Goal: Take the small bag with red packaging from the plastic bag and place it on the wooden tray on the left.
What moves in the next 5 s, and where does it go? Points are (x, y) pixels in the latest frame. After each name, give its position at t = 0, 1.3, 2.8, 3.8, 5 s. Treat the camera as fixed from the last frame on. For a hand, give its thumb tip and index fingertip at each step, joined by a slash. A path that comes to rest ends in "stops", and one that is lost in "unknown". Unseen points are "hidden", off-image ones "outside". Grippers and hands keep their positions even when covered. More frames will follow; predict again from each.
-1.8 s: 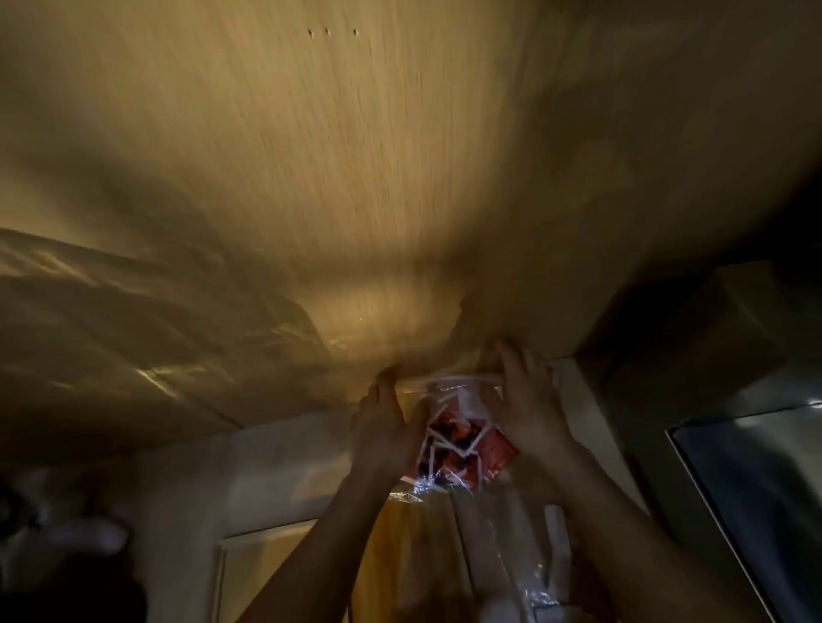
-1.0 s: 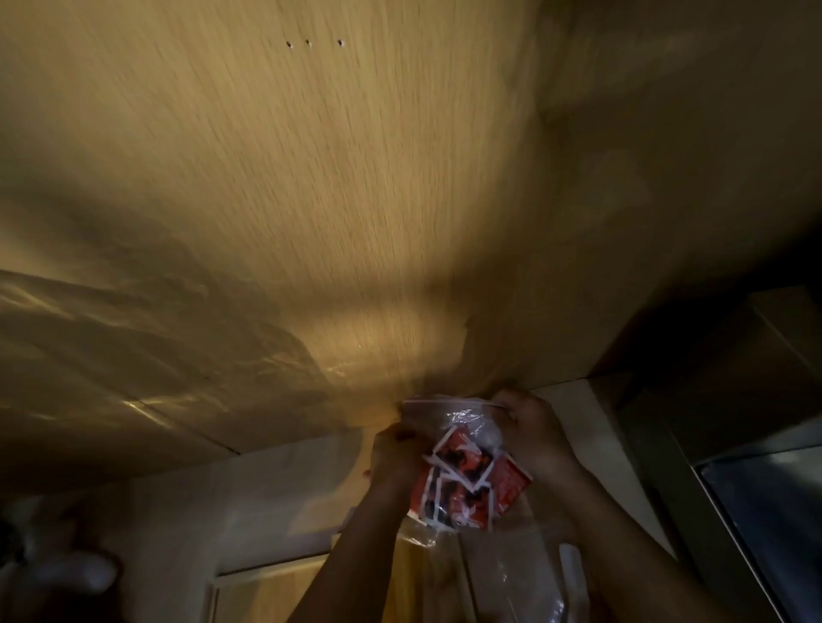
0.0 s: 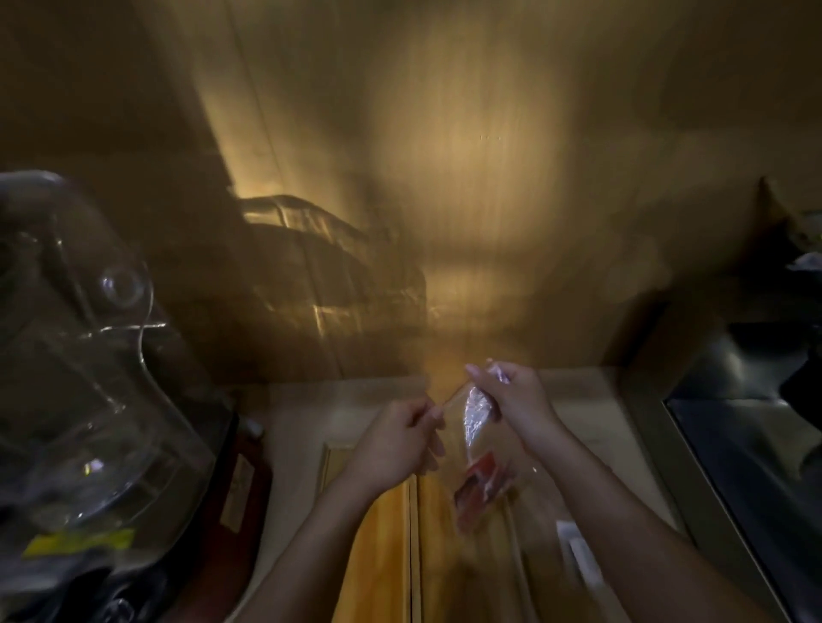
clear zip bag (for red sachets): (477, 456) (460, 492) (450, 515) (448, 525) (443, 534)
bunch of red sachets: (478, 488) hidden (468, 563) (464, 566) (449, 544)
left hand: (439, 404)/(446, 428) (474, 482)/(464, 504) (449, 499)/(452, 521) (444, 510)/(445, 532) (398, 483)/(389, 497)
right hand: (466, 366)/(487, 390) (457, 500)/(462, 506) (462, 529)/(466, 543) (450, 506)/(458, 524) (485, 493)/(496, 490)

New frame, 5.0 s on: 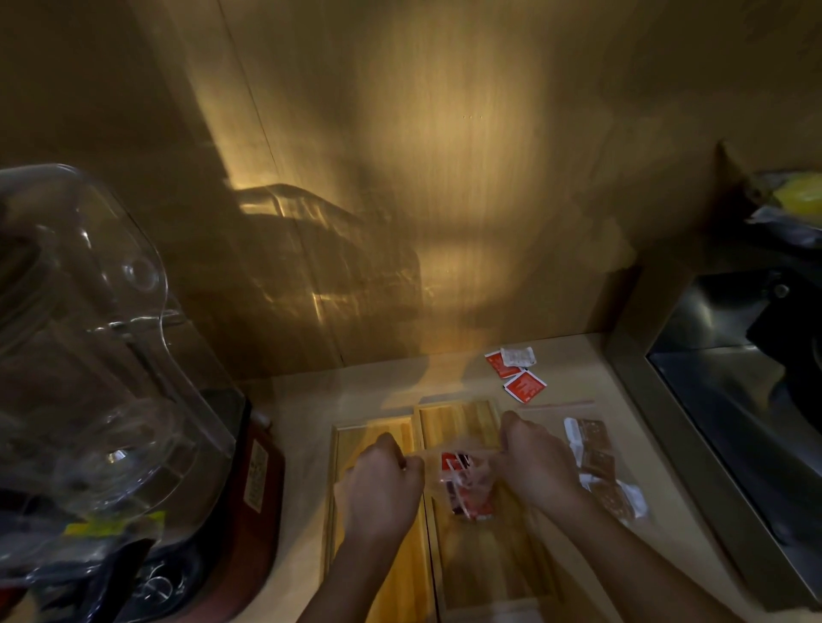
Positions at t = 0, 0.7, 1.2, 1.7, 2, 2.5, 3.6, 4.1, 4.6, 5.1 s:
clear zip bag (for red sachets): (460, 478) (469, 453) (477, 462) (425, 456) (396, 441) (378, 508) (385, 505) (389, 524) (386, 540) (385, 497)
bunch of red sachets: (466, 486) (466, 476) (471, 489) (377, 514) (367, 501) (386, 570) (385, 523) (382, 506) (371, 490) (375, 489)
left hand: (413, 442)/(406, 455) (512, 499)/(481, 466) (448, 480)/(445, 474) (379, 451)/(381, 455) (326, 425)/(329, 446) (297, 460)/(306, 475) (337, 575)/(339, 578) (343, 602)/(341, 621) (331, 598)/(331, 609) (322, 513)/(315, 533)
right hand: (492, 446)/(502, 442) (487, 440)/(490, 430) (494, 415)/(495, 422) (455, 430)/(466, 433) (410, 510)/(395, 467) (415, 574)/(414, 577) (404, 542)/(399, 558) (410, 569)/(406, 584) (410, 559)/(410, 580) (410, 503)/(405, 498)

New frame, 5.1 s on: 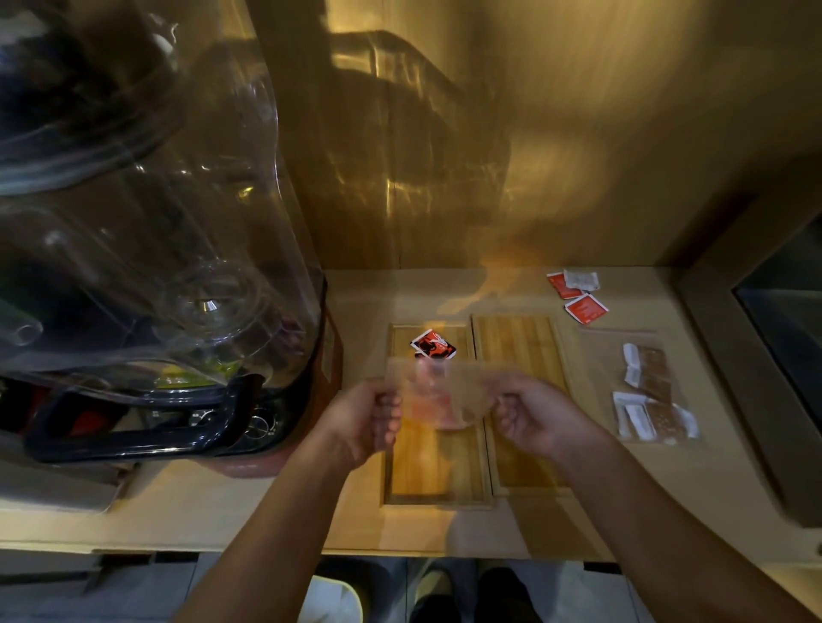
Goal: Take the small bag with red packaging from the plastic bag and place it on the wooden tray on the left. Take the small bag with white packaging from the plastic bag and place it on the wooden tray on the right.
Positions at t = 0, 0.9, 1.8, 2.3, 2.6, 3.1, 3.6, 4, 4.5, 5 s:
clear zip bag (for red sachets): (441, 390) (584, 384) (609, 473) stops
clear zip bag (for white sachets): (640, 388) (640, 388) (640, 388) (673, 326) (717, 294) (740, 288) (742, 320) (745, 349) (727, 360) (729, 359)
bunch of white and brown sachets: (651, 396) (651, 396) (651, 396) (687, 327) (734, 294) (769, 307) (764, 341) (771, 367) (753, 384) (756, 381)
left hand: (398, 388)/(398, 402) (561, 393)/(574, 390) (588, 341)/(577, 349) (600, 349)/(606, 339) (616, 306)/(639, 301) (628, 325)/(656, 322) (650, 331)/(652, 329) (682, 338)/(666, 347) (666, 349)/(655, 357) (653, 354)/(661, 368)
right hand: (483, 390)/(481, 385) (652, 406)/(650, 386) (677, 359)/(674, 376) (667, 376)/(667, 373) (694, 330)/(697, 333) (681, 298)/(682, 291) (649, 351)/(655, 337) (661, 359)/(664, 366) (650, 375)/(655, 369) (652, 357)/(660, 368)

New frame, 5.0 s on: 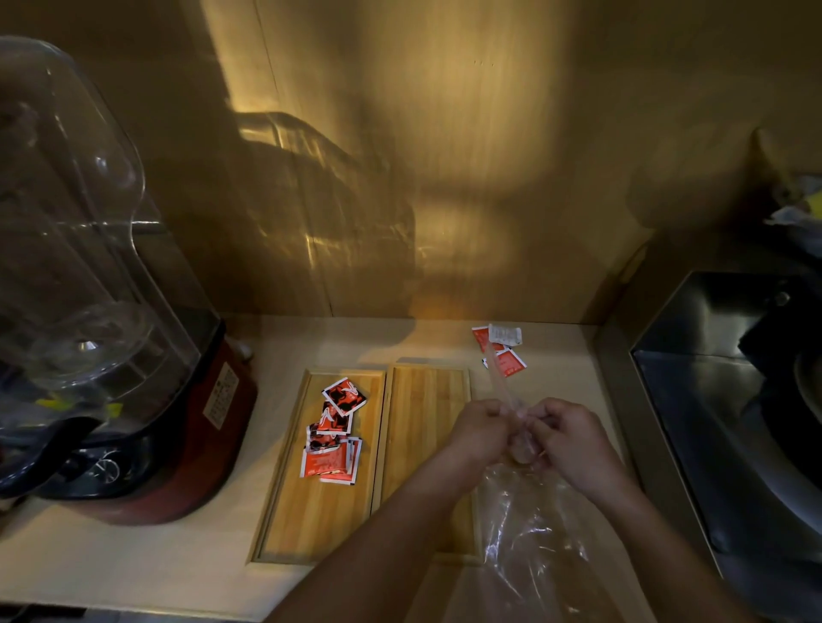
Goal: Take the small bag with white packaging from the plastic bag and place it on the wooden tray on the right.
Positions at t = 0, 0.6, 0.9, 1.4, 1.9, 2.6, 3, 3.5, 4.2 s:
clear zip bag (for white sachets): (516, 424) (527, 427) (525, 433) (523, 423) (521, 421) (530, 384) (520, 350) (487, 374) (423, 453)
bunch of white and brown sachets: (521, 447) (529, 446) (528, 452) (523, 435) (522, 427) (518, 407) (485, 390) (472, 425) (426, 492)
left hand: (523, 414)/(518, 429) (526, 430)/(512, 437) (516, 422)/(520, 407) (492, 409)/(497, 392) (487, 371)/(477, 377) (507, 356)/(506, 360) (508, 308)/(510, 313) (456, 294)/(467, 297) (395, 438)/(396, 449)
right hand: (523, 416)/(521, 429) (530, 428)/(556, 436) (523, 431)/(527, 434) (534, 408)/(544, 399) (556, 387)/(566, 404) (554, 356)/(554, 373) (557, 345)/(552, 334) (506, 431)/(496, 430) (463, 491)/(468, 491)

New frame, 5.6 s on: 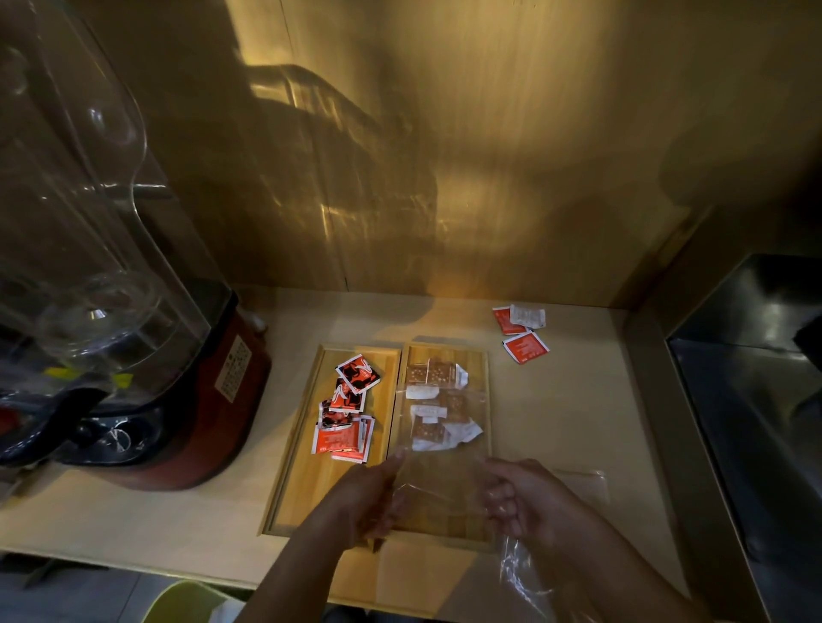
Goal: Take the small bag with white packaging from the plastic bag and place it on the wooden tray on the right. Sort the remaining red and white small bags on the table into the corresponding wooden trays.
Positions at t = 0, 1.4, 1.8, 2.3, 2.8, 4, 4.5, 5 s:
clear zip bag (for white sachets): (441, 450) (570, 472) (561, 499) (545, 440) stops
bunch of white and brown sachets: (439, 409) (430, 436) stops
red sachet: (506, 320) (506, 320) (506, 320) (506, 320) (507, 317) (440, 305) (358, 382) (347, 434)
white sachet: (528, 316) (528, 316) (528, 316) (528, 316) (527, 308) (515, 306) (456, 368) (435, 411)
left hand: (409, 452)/(413, 488) (508, 502)/(529, 511) (511, 513)/(524, 534) (501, 365)/(495, 373) (499, 300)/(493, 295) (442, 296)/(427, 282) (349, 376)/(359, 386) (333, 425)/(332, 431)
right hand: (470, 462)/(478, 487) (617, 528)/(610, 516) (623, 548)/(625, 555) (579, 396)/(584, 403) (527, 299)/(533, 306) (517, 300)/(510, 299) (464, 368)/(464, 368) (446, 397)/(453, 405)

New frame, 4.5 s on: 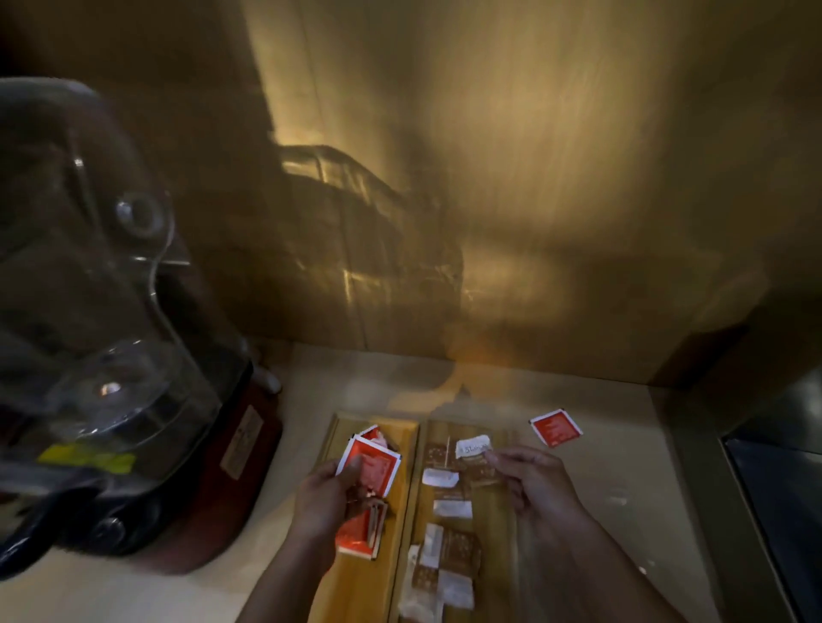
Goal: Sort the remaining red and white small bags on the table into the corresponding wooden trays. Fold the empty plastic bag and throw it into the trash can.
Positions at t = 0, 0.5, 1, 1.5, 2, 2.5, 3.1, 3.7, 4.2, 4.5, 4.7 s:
clear zip bag (for red sachets): (583, 595) (583, 595) (583, 595) (583, 595) (583, 595) (583, 595) (583, 595) (583, 595) outside outside outside
clear zip bag (for white sachets): (610, 546) (610, 546) (610, 546) (610, 546) (610, 546) (610, 546) (610, 546) (610, 546) (602, 610) (626, 619) (636, 600)
red sachet: (369, 465) (354, 523) (379, 498) (376, 491) stops
red sachet: (556, 428) (556, 428) (556, 428) (556, 428) (553, 428) (486, 430) (353, 454) stops
white sachet: (477, 457) (453, 505) (456, 512) stops
left hand: (360, 461)/(369, 474) (339, 516)/(337, 522) (375, 482)/(367, 470) (500, 511)/(478, 476) (497, 508)/(479, 468) (494, 504)/(477, 475) (489, 521)/(473, 480) (499, 516)/(484, 464) outside/(554, 597) (585, 584)/(548, 519) (592, 535)/(562, 528)
right hand: (486, 459)/(486, 459) (465, 489)/(473, 503) (501, 505)/(497, 508) (555, 470)/(547, 473) (538, 434)/(569, 419) (489, 420)/(499, 432) (470, 454)/(473, 460) (633, 546)/(625, 545) (615, 603)/outside (633, 593)/outside (652, 574)/(694, 607)

